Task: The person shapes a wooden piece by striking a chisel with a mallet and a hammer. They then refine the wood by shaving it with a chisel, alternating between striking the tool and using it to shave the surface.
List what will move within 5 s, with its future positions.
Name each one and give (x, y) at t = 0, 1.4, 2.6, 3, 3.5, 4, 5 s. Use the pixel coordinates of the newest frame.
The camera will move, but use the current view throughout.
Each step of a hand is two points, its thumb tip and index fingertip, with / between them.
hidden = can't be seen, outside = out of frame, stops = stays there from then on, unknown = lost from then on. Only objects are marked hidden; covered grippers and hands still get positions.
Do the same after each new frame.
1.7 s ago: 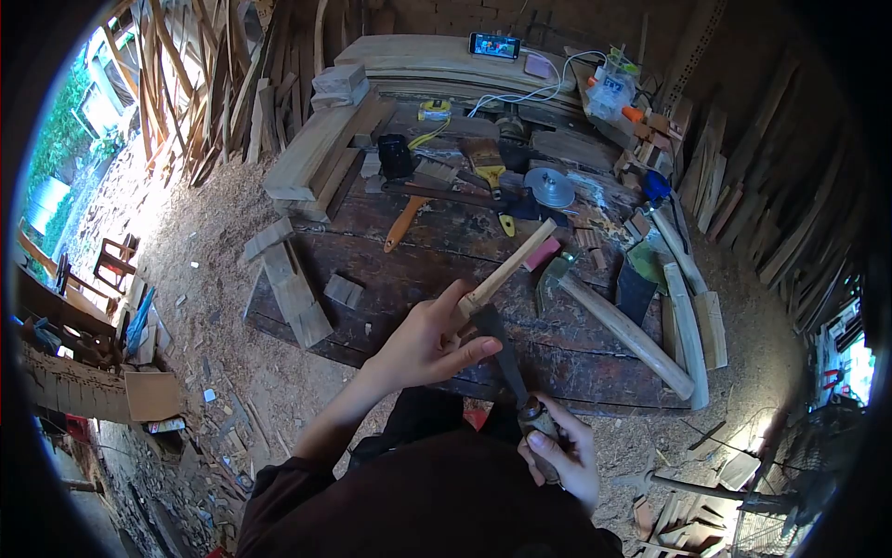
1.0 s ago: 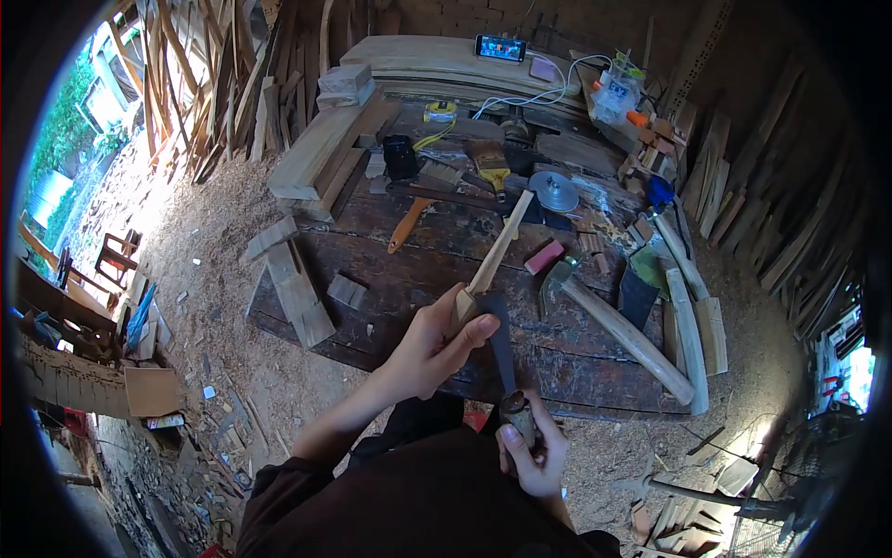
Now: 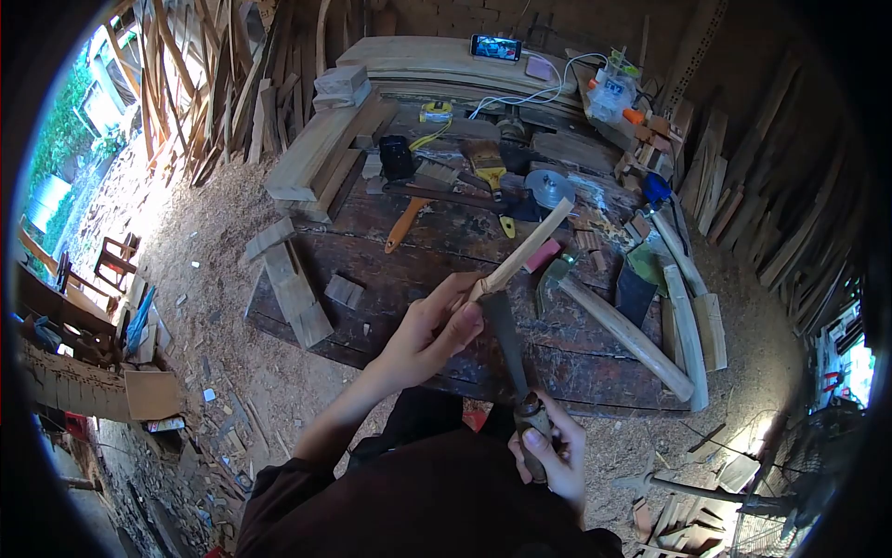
tapered light wooden stick: (493, 282) (497, 269) (484, 270) (494, 269) (483, 262) (496, 267) (475, 280)
wide chisel with wooden handle: (520, 386) (529, 365) (507, 372) (509, 364) (516, 370) (526, 376) (517, 382)
left hand: (475, 309)/(488, 291) (482, 275)/(498, 297) (496, 300)/(471, 301) (499, 291)/(483, 306) (473, 265)/(492, 289) (478, 283)/(489, 303) (497, 327)/(472, 312)
right hand: (524, 434)/(522, 395) (525, 409)/(526, 374) (504, 417)/(512, 376) (493, 409)/(514, 373) (513, 414)/(519, 372) (533, 422)/(529, 382) (524, 430)/(522, 389)

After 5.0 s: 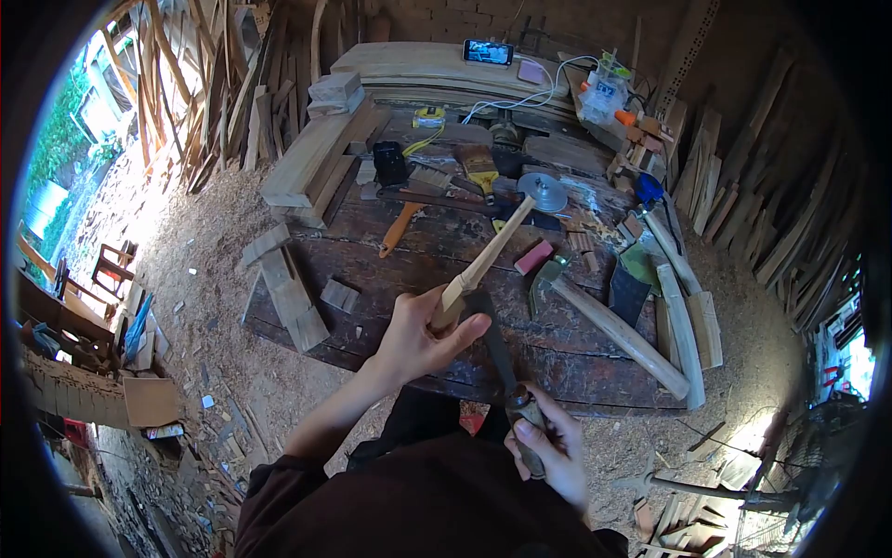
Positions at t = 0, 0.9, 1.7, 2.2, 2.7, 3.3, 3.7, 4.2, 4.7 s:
tapered light wooden stick: (467, 282) (487, 272) (477, 286) (475, 290) (472, 295) (464, 291) (447, 277) (462, 278) (456, 284)
wide chisel with wooden handle: (510, 382) (523, 356) (521, 388) (519, 393) (520, 394) (509, 388) (492, 375) (500, 359) (505, 384)
left hand: (489, 328)/(465, 313) (481, 287)/(487, 320) (488, 317)/(482, 313) (486, 335)/(474, 313) (485, 344)/(466, 322) (480, 330)/(457, 315) (467, 305)/(445, 317) (462, 288)/(449, 333) (476, 335)/(460, 337)
right hand: (519, 429)/(516, 389) (510, 400)/(525, 364) (530, 432)/(525, 394) (532, 436)/(525, 397) (530, 439)/(525, 399) (519, 432)/(516, 394) (495, 417)/(496, 378) (487, 403)/(504, 365) (518, 428)/(515, 387)

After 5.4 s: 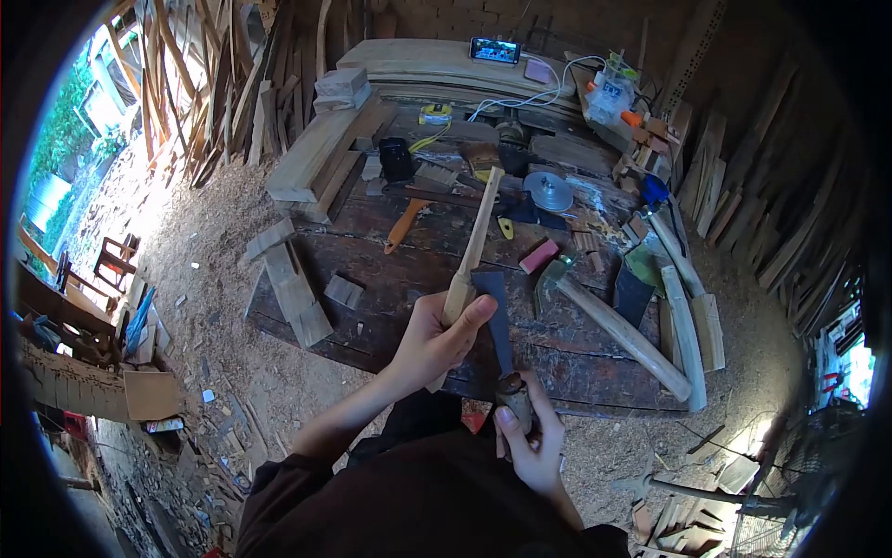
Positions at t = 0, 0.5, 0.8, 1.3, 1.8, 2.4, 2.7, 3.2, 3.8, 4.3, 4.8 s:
tapered light wooden stick: (463, 278) (471, 283) (462, 280) (468, 279) (471, 277) (479, 286) (480, 283) (477, 285) (475, 289) (475, 289) (468, 280)
wide chisel with wooden handle: (506, 367) (511, 375) (499, 363) (510, 363) (514, 378) (515, 385) (513, 388) (510, 392) (510, 393) (504, 395) (493, 382)
left hand: (482, 294)/(462, 343) (493, 322)/(486, 319) (479, 298)/(465, 333) (474, 291)/(480, 316) (475, 299)/(479, 306) (473, 306)/(477, 309) (475, 305)/(486, 297) (462, 301)/(461, 313) (480, 323)/(461, 296) (486, 335)/(459, 290) (479, 322)/(461, 307)
right hand: (500, 412)/(512, 372) (516, 418)/(519, 377) (492, 405)/(505, 369) (505, 404)/(512, 368) (515, 422)/(520, 383) (520, 430)/(517, 391) (519, 433)/(516, 392) (520, 436)/(516, 395) (520, 436)/(514, 396) (512, 438)/(506, 398) (489, 425)/(499, 383)

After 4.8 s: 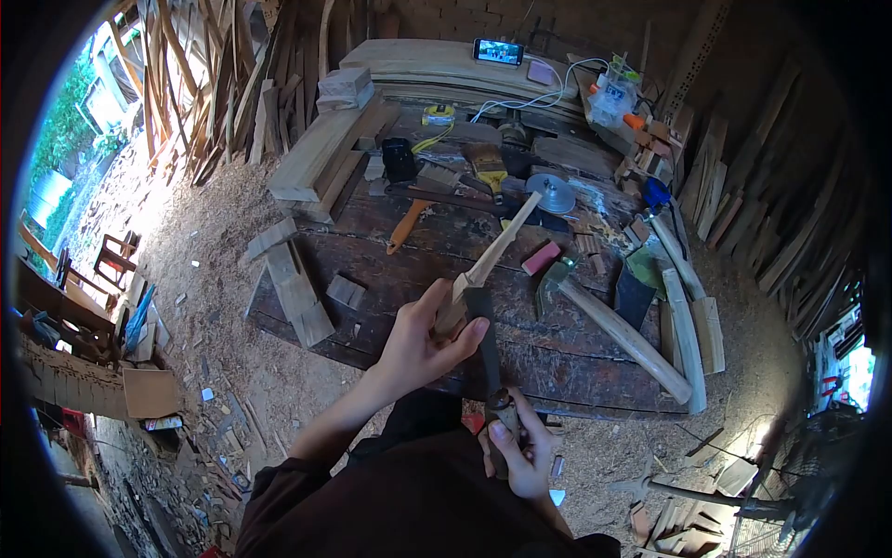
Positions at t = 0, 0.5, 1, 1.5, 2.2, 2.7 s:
tapered light wooden stick: (471, 282) (477, 276) (485, 278) (489, 283) (471, 276) (478, 286)
wide chisel with wooden handle: (495, 384) (494, 378) (525, 373) (512, 381) (496, 365) (514, 376)
left hand: (482, 324)/(464, 309) (488, 311)/(479, 316) (477, 291)/(485, 296) (479, 304)/(488, 305) (470, 296)/(474, 327) (479, 311)/(485, 308)
right hand: (491, 426)/(501, 385) (486, 418)/(500, 381) (514, 416)/(523, 378) (511, 427)/(515, 388) (482, 409)/(501, 373) (515, 420)/(522, 382)

